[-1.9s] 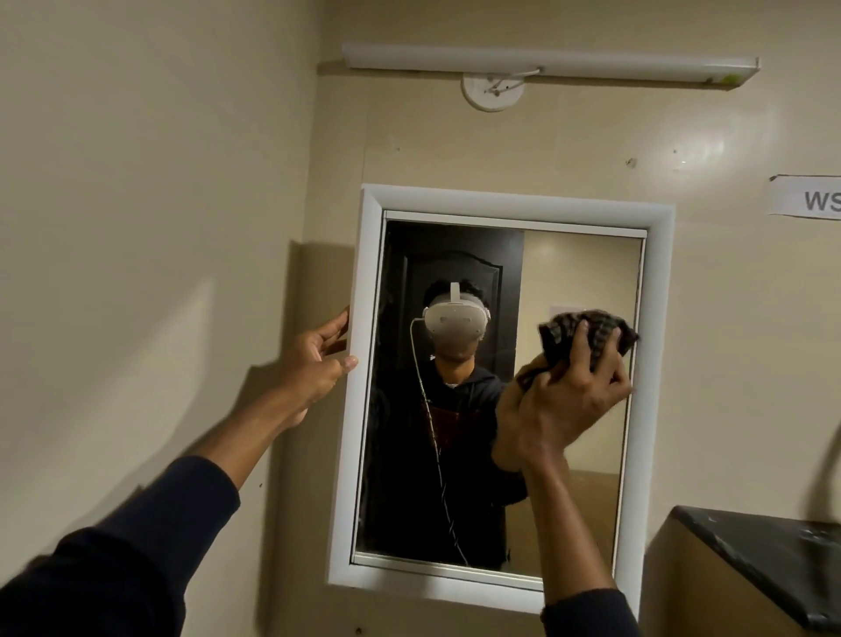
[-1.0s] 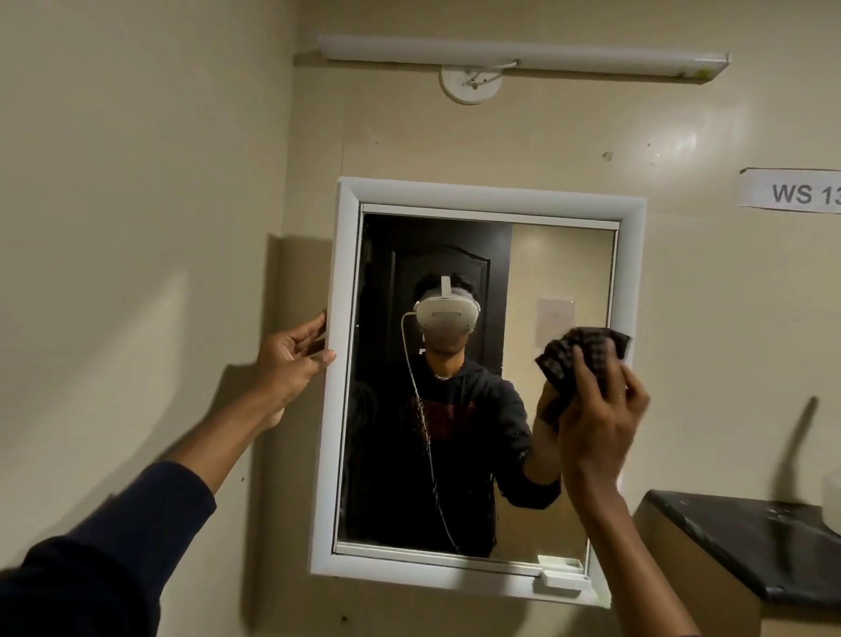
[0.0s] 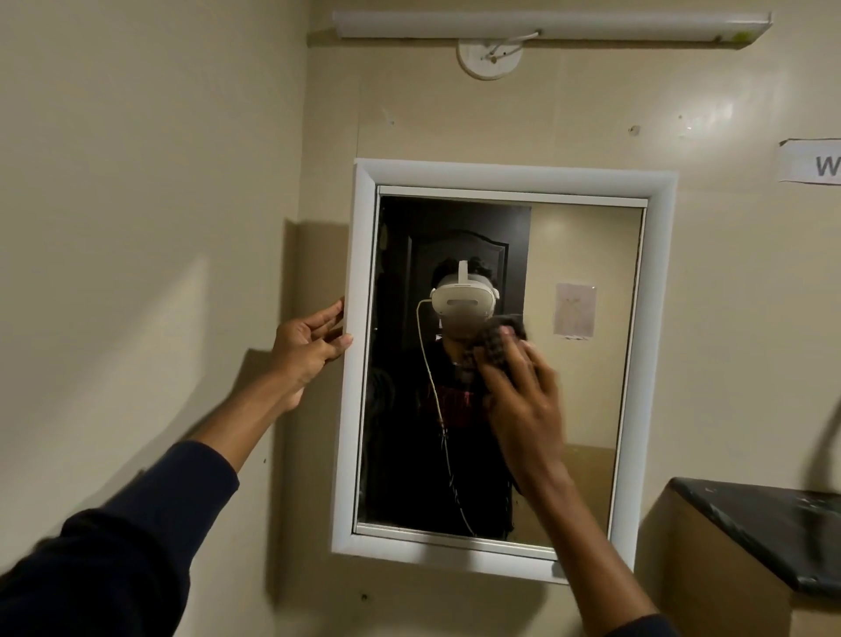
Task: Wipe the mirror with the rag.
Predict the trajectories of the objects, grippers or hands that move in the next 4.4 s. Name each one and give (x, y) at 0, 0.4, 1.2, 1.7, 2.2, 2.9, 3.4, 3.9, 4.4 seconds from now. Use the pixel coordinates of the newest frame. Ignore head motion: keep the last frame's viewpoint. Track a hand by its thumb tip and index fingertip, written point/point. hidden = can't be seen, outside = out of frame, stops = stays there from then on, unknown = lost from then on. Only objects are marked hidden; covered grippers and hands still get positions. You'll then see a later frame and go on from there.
dark checkered rag: (497, 348) (604, 376) (585, 389) (435, 417) (509, 423) (367, 503) (501, 541) (605, 457) (448, 518)
left hand: (349, 343)/(341, 305) (343, 338)/(343, 321) stops
right hand: (500, 392)/(503, 355) (563, 396)/(588, 357) (566, 418)/(582, 388) (412, 452)/(405, 429) (514, 461)/(516, 431) (354, 521)/(341, 508) (494, 575)/(474, 552) (607, 493)/(601, 464) (430, 554)/(406, 544)

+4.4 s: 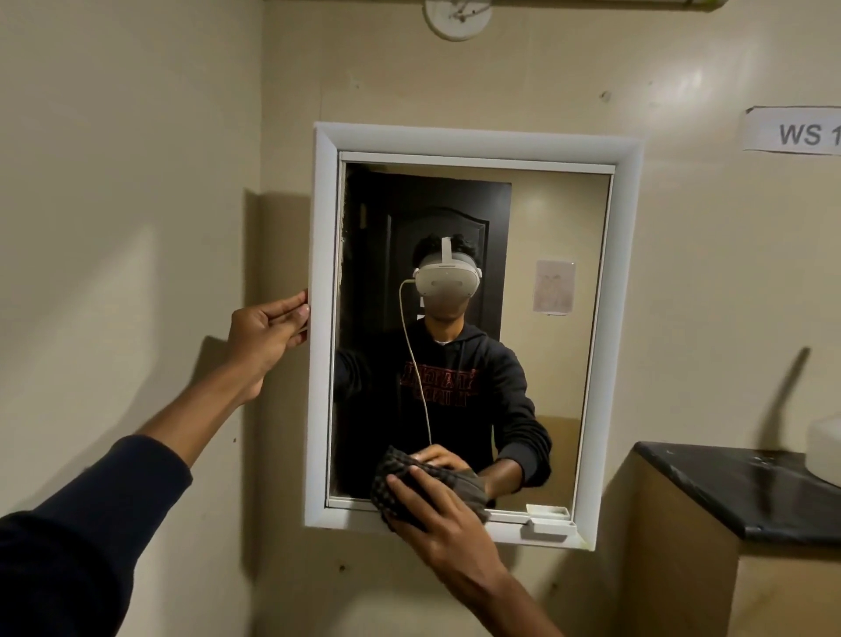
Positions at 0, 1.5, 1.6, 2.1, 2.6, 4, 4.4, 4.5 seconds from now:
dark checkered rag: (420, 489) (362, 486) (363, 482) (341, 170) (387, 497) (401, 318) (454, 195) (448, 272)
left hand: (309, 313)/(306, 296) (276, 295)/(302, 301) (273, 296)/(301, 301) (256, 294)/(294, 299) (258, 300)/(291, 299) (319, 322)/(306, 305) (321, 329)/(304, 305) (321, 329)/(304, 305)
right hand: (402, 523)/(379, 515) (344, 517)/(340, 520) (346, 500)/(337, 499) (365, 194)/(335, 174) (374, 521)/(363, 523) (428, 345)/(393, 324) (468, 245)/(442, 215) (466, 304)/(440, 278)

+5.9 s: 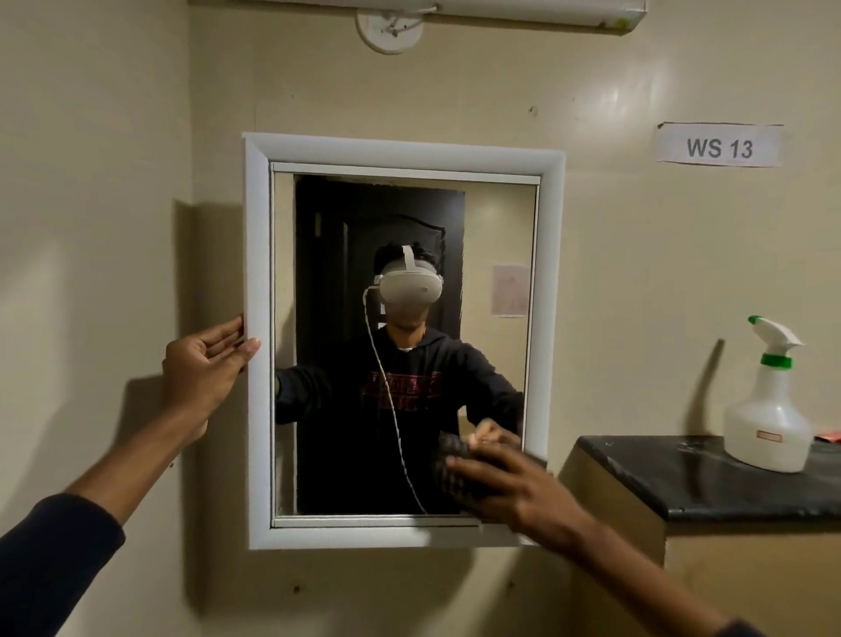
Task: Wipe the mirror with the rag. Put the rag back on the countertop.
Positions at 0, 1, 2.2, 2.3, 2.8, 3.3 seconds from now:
dark checkered rag: (473, 473) (494, 311) (473, 311) (467, 301) (496, 313) (655, 396)
left hand: (258, 343)/(241, 317) (255, 341)/(237, 315) (351, 373)/(331, 309) (347, 370)/(325, 306) (411, 388)/(394, 321) (575, 423)/(568, 358)
right hand: (482, 502)/(456, 494) (499, 338)/(489, 316) (481, 361)/(469, 314) (472, 353)/(457, 305) (506, 366)/(493, 315) (680, 424)/(666, 381)

